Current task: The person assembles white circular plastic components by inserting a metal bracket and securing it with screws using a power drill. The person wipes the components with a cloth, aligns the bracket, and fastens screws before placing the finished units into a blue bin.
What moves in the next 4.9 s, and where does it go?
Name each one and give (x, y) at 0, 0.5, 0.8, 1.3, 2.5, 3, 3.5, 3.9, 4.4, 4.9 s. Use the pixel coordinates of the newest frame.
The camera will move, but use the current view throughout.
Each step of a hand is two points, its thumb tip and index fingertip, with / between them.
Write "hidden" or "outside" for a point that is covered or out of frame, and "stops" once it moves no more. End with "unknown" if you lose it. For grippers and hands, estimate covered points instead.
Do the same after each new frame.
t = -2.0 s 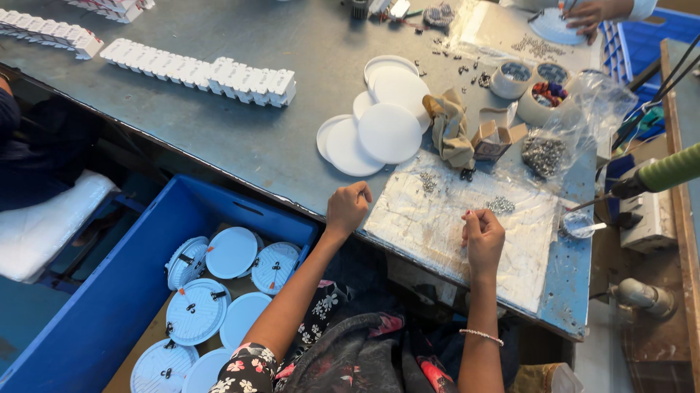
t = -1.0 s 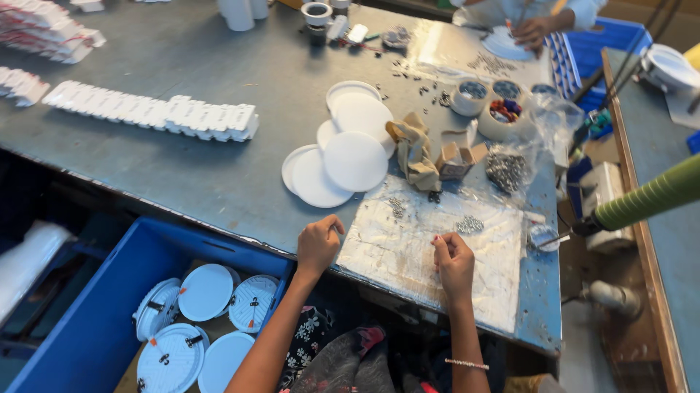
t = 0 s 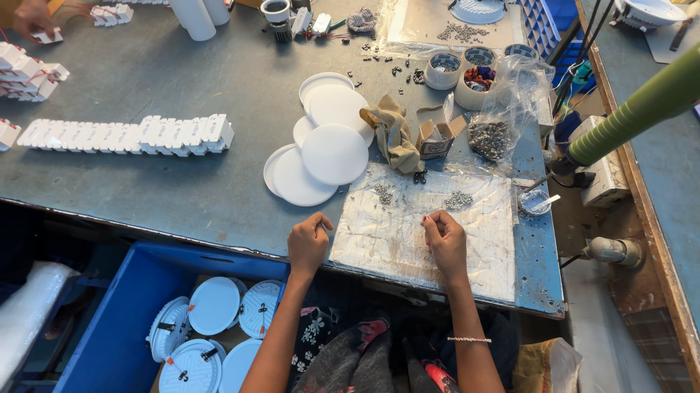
white round LED light housing: (478, 10) (478, 10) (478, 10) (396, 104) (381, 224) (402, 255) (410, 250) (418, 241) stops
beige wiping cloth: (394, 134) (394, 134) (394, 134) (394, 134) (394, 134) (372, 120) (498, 147) (393, 230) (427, 289) (435, 266)
left hand: (317, 226)/(329, 228) (319, 226)/(330, 228) (319, 220)/(331, 221) (372, 96)/(359, 91) (336, 197)/(337, 193) (375, 222)/(374, 236) (378, 223)/(375, 239) (377, 221)/(378, 235) (382, 220)/(374, 236) (384, 220)/(376, 236)
right hand: (426, 216)/(423, 227) (425, 218)/(423, 227) (423, 216)/(422, 227) (424, 216)/(422, 226) (437, 173)/(431, 184) (387, 133)/(381, 105) (542, 160)/(542, 147) (394, 254)/(403, 234) (435, 312)/(426, 309) (434, 287)/(430, 271)

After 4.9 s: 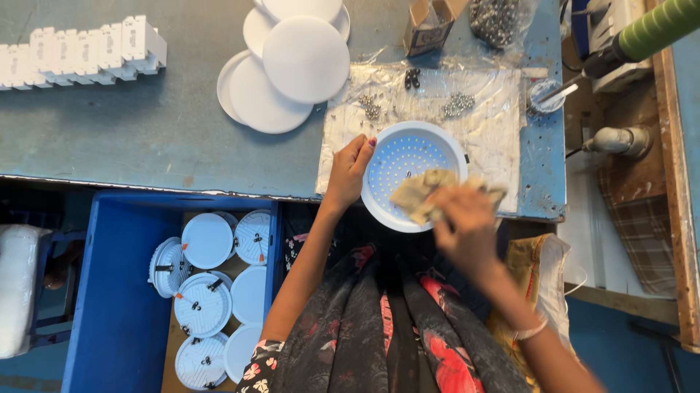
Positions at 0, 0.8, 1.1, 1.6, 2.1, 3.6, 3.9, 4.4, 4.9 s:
beige wiping cloth: (435, 194) (436, 172) (446, 210) (417, 183) (449, 197) (188, 123) stops
white plastic diffuser disc: (306, 59) (306, 59) (306, 59) (306, 59) (306, 59) (365, 141) (418, 205) (421, 216) (425, 212)
left hand: (371, 140)/(364, 160) (374, 141)/(362, 159) (348, 145)/(338, 123) (374, 184)/(399, 143) (462, 252)/(453, 180) (347, 159)/(332, 149) (387, 211)/(371, 201) (397, 226)/(406, 198) (394, 225)/(373, 218)
right hand: (433, 213)/(429, 197) (437, 189)/(444, 165) (471, 194)/(458, 177) (406, 187)/(414, 166) (478, 184)/(467, 165) (523, 213)/(518, 199) (448, 220)/(457, 187) (460, 224)/(461, 203) (467, 219)/(478, 197)

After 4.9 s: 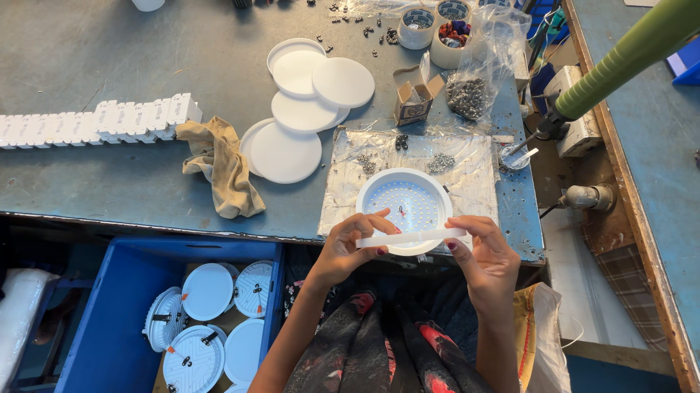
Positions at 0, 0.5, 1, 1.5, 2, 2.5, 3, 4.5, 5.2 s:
white plastic diffuser disc: (410, 237) (403, 247) (431, 242) (492, 221) (422, 255) (414, 252) (426, 270) (413, 258) (440, 262)
left hand: (385, 250)/(367, 244) (390, 255)/(375, 246) (362, 221)/(350, 212) (366, 207)/(355, 209) (395, 205)/(404, 181) (403, 233)/(428, 198) (394, 231)/(420, 194) (396, 234)/(417, 203) (383, 218)/(399, 187)
right hand: (446, 243)/(452, 224) (432, 252)/(433, 233) (475, 252)/(476, 240) (536, 246)/(544, 236) (466, 276)/(462, 266) (452, 275)/(448, 265) (481, 285)/(484, 280) (448, 286)/(440, 275) (488, 280)/(489, 270)

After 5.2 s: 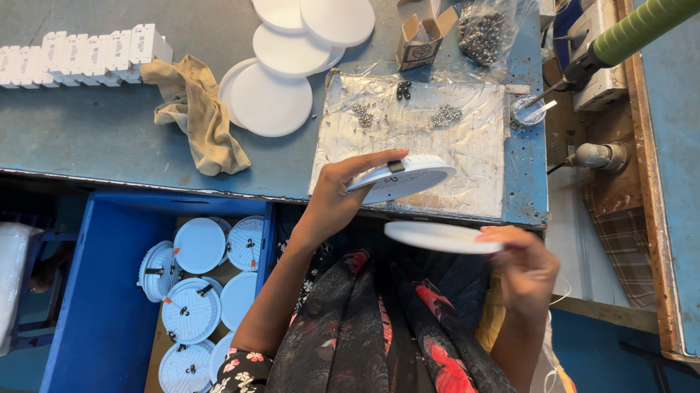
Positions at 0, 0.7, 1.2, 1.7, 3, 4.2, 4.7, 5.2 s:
white round LED light housing: (400, 178) (397, 181) (400, 181) (399, 182) (415, 195) (408, 181) (412, 186) (389, 181)
white plastic diffuser disc: (443, 237) (492, 227) (478, 202) (464, 199) (408, 225) (411, 192) (415, 196) (389, 182)
left hand: (382, 185)/(402, 150) (376, 189)/(401, 155) (379, 191)/(403, 155) (381, 189)/(403, 155) (401, 213)/(423, 178) (411, 216)/(413, 159) (410, 206)/(414, 168) (356, 165)/(357, 137)
right hand: (492, 253)/(495, 243) (530, 243)/(542, 225) (500, 218)/(484, 194) (505, 221)/(474, 197) (447, 234)/(434, 228) (420, 196)/(437, 183) (423, 198)/(449, 187) (426, 210)/(420, 192)

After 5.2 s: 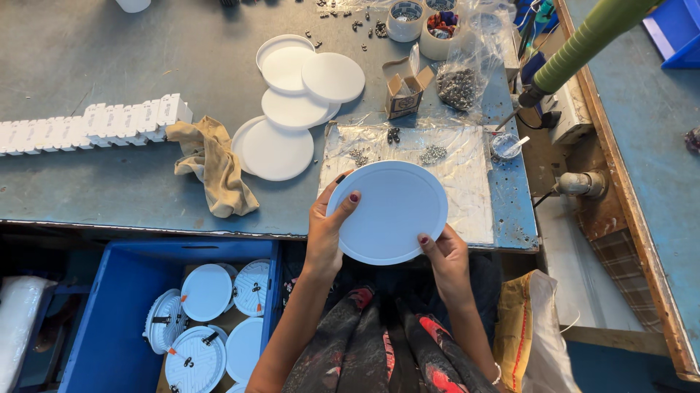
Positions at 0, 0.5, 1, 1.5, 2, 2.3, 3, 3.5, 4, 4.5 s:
white round LED light housing: (387, 212) (403, 229) (413, 254) (400, 243) (402, 236) (398, 238) (398, 228) (399, 225) stops
white plastic diffuser disc: (387, 213) (402, 237) (414, 269) (398, 253) (402, 252) (399, 252) (399, 241) (400, 238) (401, 238) (403, 233)
left hand: (357, 197)/(357, 175) (402, 245)/(405, 202) (405, 262)/(427, 211) (402, 252)/(404, 205) (403, 248)/(399, 219) (402, 249)/(396, 201) (407, 246)/(395, 188) (417, 248)/(393, 189) (412, 244)/(395, 187) (412, 241)/(394, 187)
right hand: (422, 237)/(416, 222) (421, 247)/(423, 211) (436, 221)/(429, 236) (418, 244)/(415, 224) (402, 262)/(408, 227) (411, 211)/(412, 223) (408, 191)/(406, 211) (412, 187)/(414, 214) stops

